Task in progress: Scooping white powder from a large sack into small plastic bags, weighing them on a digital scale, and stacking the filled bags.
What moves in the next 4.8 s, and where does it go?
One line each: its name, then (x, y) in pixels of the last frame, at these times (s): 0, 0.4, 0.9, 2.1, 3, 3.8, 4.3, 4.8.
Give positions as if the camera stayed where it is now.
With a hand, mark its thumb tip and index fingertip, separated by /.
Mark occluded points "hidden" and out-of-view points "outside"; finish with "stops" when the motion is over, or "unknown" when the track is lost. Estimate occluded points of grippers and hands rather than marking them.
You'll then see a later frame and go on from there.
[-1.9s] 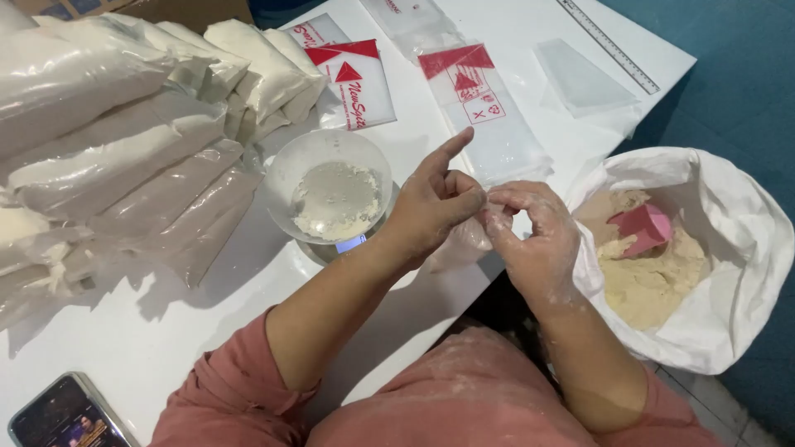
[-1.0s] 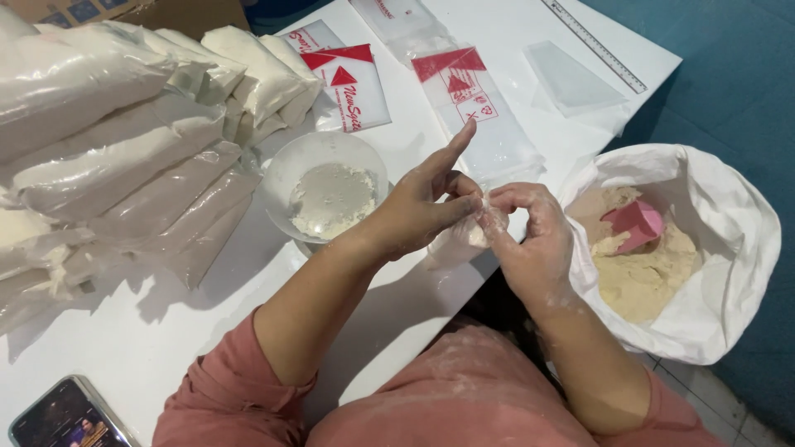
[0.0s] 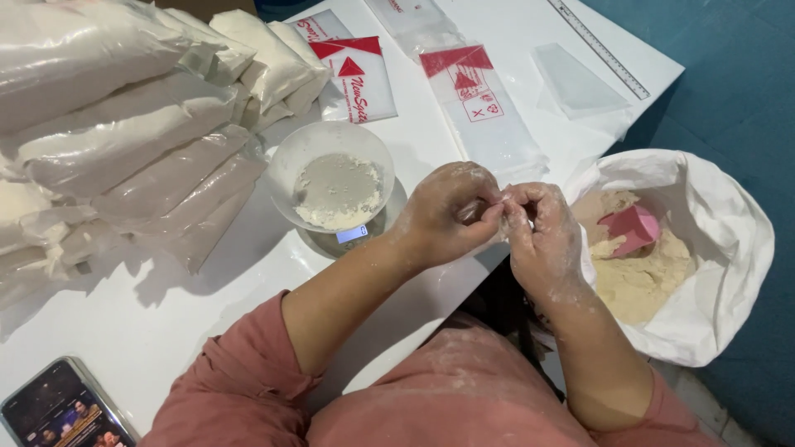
small plastic bag of white powder: (494, 236) (492, 226) (499, 219) (496, 213) (490, 189) (474, 196) stops
left hand: (507, 208)/(500, 205) (494, 205)/(486, 210) (488, 197)/(485, 194) (491, 205)/(496, 176) (493, 231)/(472, 168) (494, 207)/(459, 174) (452, 167)/(453, 177) (446, 174)/(450, 180)
right hand: (513, 200)/(518, 203) (495, 202)/(498, 201) (515, 184)/(517, 175) (522, 174)/(531, 176) (500, 179)/(511, 158) (516, 166)/(490, 177) (492, 175)/(483, 179) (507, 170)/(474, 184)

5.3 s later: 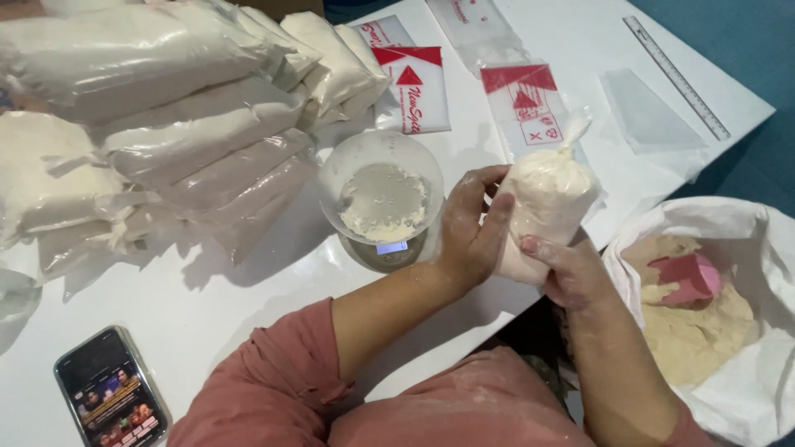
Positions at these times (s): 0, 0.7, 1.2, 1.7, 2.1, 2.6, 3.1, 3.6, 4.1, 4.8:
small plastic bag of white powder: (542, 211) (357, 19) (336, 106) (324, 136) (350, 123) stops
left hand: (504, 195)/(506, 170) (519, 244)/(529, 233) (516, 243)/(529, 238) (522, 250)/(510, 257) (517, 232)/(522, 224) (539, 292)/(526, 289) (536, 297)/(514, 293) (535, 292)/(513, 297) (537, 292)/(514, 290) (323, 197)/(313, 211)
right hand: (516, 236)/(521, 198) (351, 45)/outside (350, 119)/(323, 86) (328, 131)/(316, 120) (429, 91)/(424, 64) (412, 210)/(405, 182) (406, 211)/(400, 183) (402, 189)/(404, 144) (408, 194)/(395, 169) (396, 193)/(389, 164)

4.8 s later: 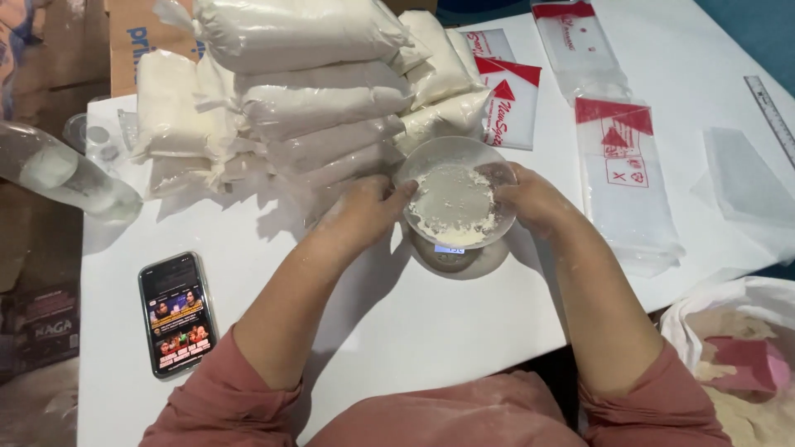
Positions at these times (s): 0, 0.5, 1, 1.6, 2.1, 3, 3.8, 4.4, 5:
digital scale with clear bowl: (456, 202) (520, 208) (530, 205) (528, 198) stops
red-topped pack of plastic bags: (625, 176) (625, 176) (625, 176) (625, 176) (625, 176) (631, 170) (647, 183) stops
left hand: (410, 184)/(392, 196) (483, 200)/(463, 198) (498, 178)/(474, 164) (639, 328)/(645, 294) (608, 318)/(618, 275) (586, 283)/(609, 259) (605, 302)/(630, 264) (606, 299)/(615, 264) (602, 296)/(615, 260)
right hand: (474, 198)/(471, 169) (551, 207)/(543, 174) (564, 194)/(567, 177) (665, 233)/(675, 219) (641, 247)/(640, 245) (641, 251)/(644, 250) (689, 230)/(693, 229) (636, 262)/(638, 254) (632, 248)/(636, 249)

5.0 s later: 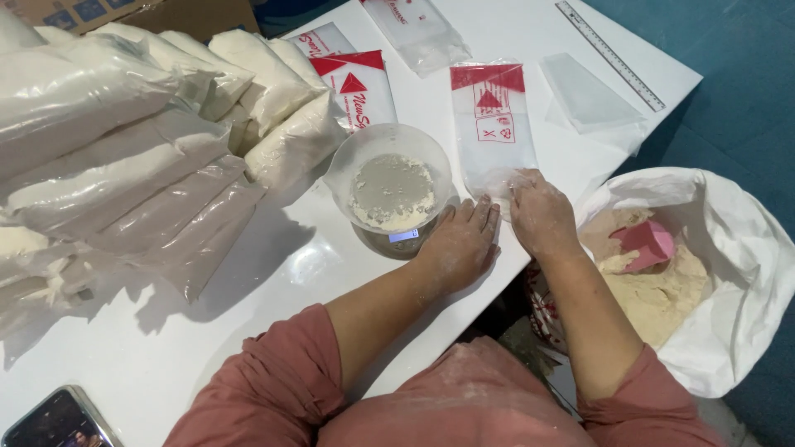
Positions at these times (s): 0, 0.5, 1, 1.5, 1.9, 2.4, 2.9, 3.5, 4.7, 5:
left hand: (496, 249)/(497, 211) (497, 248)/(496, 212) (496, 250)/(504, 198) (498, 248)/(503, 196) (499, 249)/(500, 195) (500, 246)/(494, 197) (500, 249)/(486, 220) (495, 246)/(488, 227) (494, 247)/(489, 214) (492, 249)/(489, 217)
right hand: (510, 192)/(515, 191) (489, 190)/(492, 163) (497, 189)/(496, 188) (488, 182)/(475, 151) (493, 180)/(491, 173) (505, 181)/(506, 170) (483, 199)/(487, 175) (480, 188)/(478, 176) (506, 173)/(503, 174) (497, 180)/(498, 182)

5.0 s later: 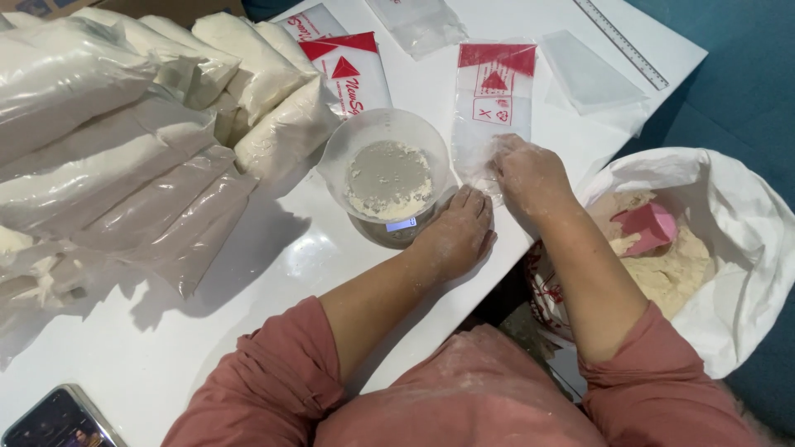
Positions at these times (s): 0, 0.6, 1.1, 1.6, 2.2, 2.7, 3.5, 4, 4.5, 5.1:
red-topped pack of plastic bags: (492, 112) (492, 115) (492, 114) (495, 118) (509, 119) stops
empty clear plastic bag: hidden hidden hidden (496, 173) (621, 130) (537, 93) (561, 112) (489, 168) (490, 170) (501, 170)
left hand: (491, 237)/(488, 204) (495, 240)/(492, 206) (495, 241)/(491, 207) (509, 237)/(494, 209) (518, 217)/(507, 196) (355, 92)/(381, 83) (381, 107)/(362, 63) (486, 181)/(479, 176) (479, 180)/(478, 184) (463, 175)/(449, 186)
right hand: (496, 166)/(497, 168) (498, 174)/(498, 173) (502, 167)/(503, 157) (497, 185)/(500, 177) outside (642, 66)/(638, 66) (743, 88)/(752, 105) (469, 204)/(488, 206) (466, 209)/(499, 224) (555, 164)/(561, 175)

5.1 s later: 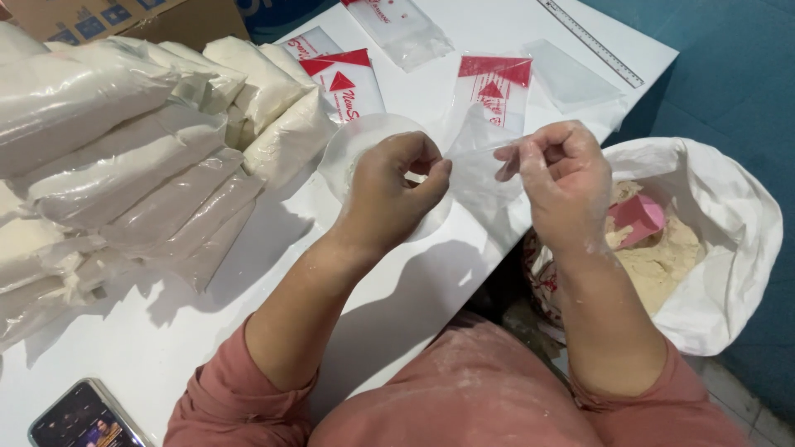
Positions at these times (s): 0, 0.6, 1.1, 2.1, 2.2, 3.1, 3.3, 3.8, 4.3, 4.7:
empty clear plastic bag: (478, 155) (470, 163) (479, 142) (475, 155) (473, 157) (468, 164) (466, 134) (472, 144) (468, 160) (471, 153)
left hand: (445, 162)/(434, 173) (465, 183)/(458, 187) (465, 196)/(452, 190) (432, 167)/(435, 130) (434, 161)/(439, 127) (454, 187)/(458, 137) (422, 167)/(440, 131) (429, 169)/(454, 130) (438, 188)/(455, 137) (436, 185)/(461, 127)
right hand: (525, 147)/(531, 156) (485, 182)/(494, 171) (516, 192)/(520, 163) (506, 166)/(513, 158) (500, 175)/(509, 162) (473, 192)/(488, 172) (501, 161)/(519, 155) (522, 161)/(525, 161) (491, 185)/(489, 153) (504, 173)/(494, 153)

